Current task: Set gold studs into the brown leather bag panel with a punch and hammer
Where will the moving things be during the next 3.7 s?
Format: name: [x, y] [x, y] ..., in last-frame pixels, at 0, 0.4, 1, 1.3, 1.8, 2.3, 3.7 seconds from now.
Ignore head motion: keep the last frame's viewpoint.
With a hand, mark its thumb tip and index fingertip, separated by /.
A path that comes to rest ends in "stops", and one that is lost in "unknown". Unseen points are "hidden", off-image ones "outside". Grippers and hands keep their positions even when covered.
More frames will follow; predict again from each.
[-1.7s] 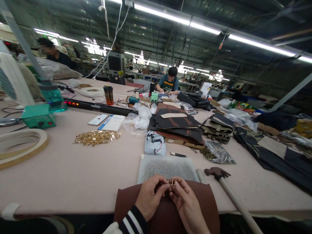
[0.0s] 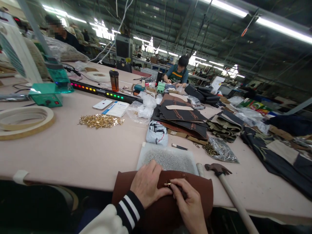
brown leather bag panel: [163, 200] [163, 201] [163, 201] [164, 204] [165, 207] [166, 210] [2, 211]
left hand: [170, 192]/[162, 174] [172, 190]/[163, 175] [170, 192]/[163, 176] [170, 189]/[163, 174] [163, 178]/[163, 173] [165, 179]/[163, 174] [73, 184]/[86, 182]
right hand: [173, 186]/[170, 183] [172, 188]/[170, 187] [171, 184]/[170, 186] [171, 182]/[173, 181] [172, 181]/[171, 180] [174, 178]/[171, 171] [108, 188]/[98, 184]

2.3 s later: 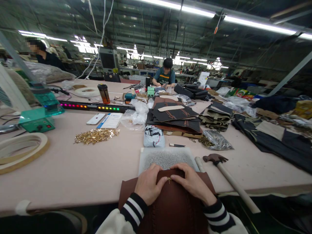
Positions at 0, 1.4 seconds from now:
brown leather bag panel: [168, 205] [56, 204]
left hand: [165, 178]/[164, 174] [78, 198]/[89, 194]
right hand: [173, 175]/[171, 170] [110, 195]/[101, 193]

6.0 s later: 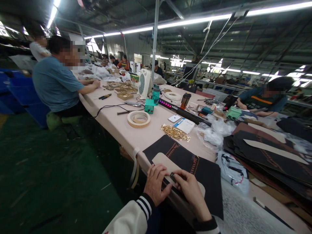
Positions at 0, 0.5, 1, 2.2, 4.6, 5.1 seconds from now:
right hand: [175, 175]/[172, 175] [174, 176]/[172, 177] [176, 177]/[172, 176] [177, 186]/[176, 178] [247, 221]/[244, 210] unknown

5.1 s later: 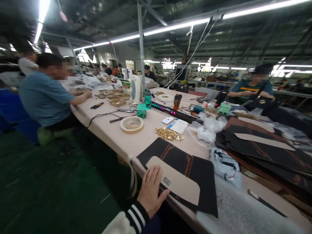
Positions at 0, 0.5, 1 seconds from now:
grey cylindrical punch: outside [253, 200] [169, 172]
left hand: [167, 190]/[163, 169] [170, 197]/[162, 170] [170, 197]/[162, 170]

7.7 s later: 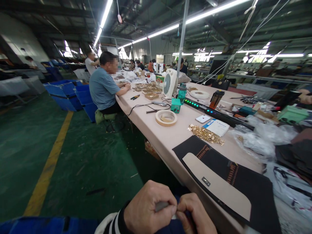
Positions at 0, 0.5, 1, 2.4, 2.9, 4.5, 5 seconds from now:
brown leather bag panel: [224, 182] [224, 182] [224, 182] [223, 177] [223, 176] [218, 178] [204, 176]
long strip of masking tape: [173, 215] [166, 152] [160, 167] [165, 151] stops
left hand: [176, 210]/[175, 219] [167, 148]/[167, 150] [167, 142]/[165, 138] [195, 188]/[202, 176] [194, 188]/[201, 175] [179, 173]/[175, 156] [170, 157]/[163, 144]

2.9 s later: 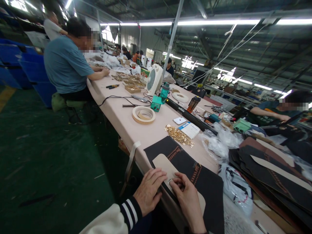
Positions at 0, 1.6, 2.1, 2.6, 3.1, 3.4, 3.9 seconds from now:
brown leather bag panel: [188, 179] [184, 180] [169, 182] [170, 186] [175, 199] [176, 204] [173, 202]
gold dragonfly stud: hidden hidden [186, 187] [189, 179] [186, 178] [185, 178] [183, 178]
left hand: [159, 193]/[168, 179] [146, 177]/[144, 158] [136, 161]/[132, 145] unknown
right hand: [173, 181]/[175, 175] [179, 206]/[180, 184] [202, 202]/[196, 197] [202, 193]/[197, 190] [197, 185]/[194, 181] [194, 184]/[192, 178] [192, 184]/[191, 176]

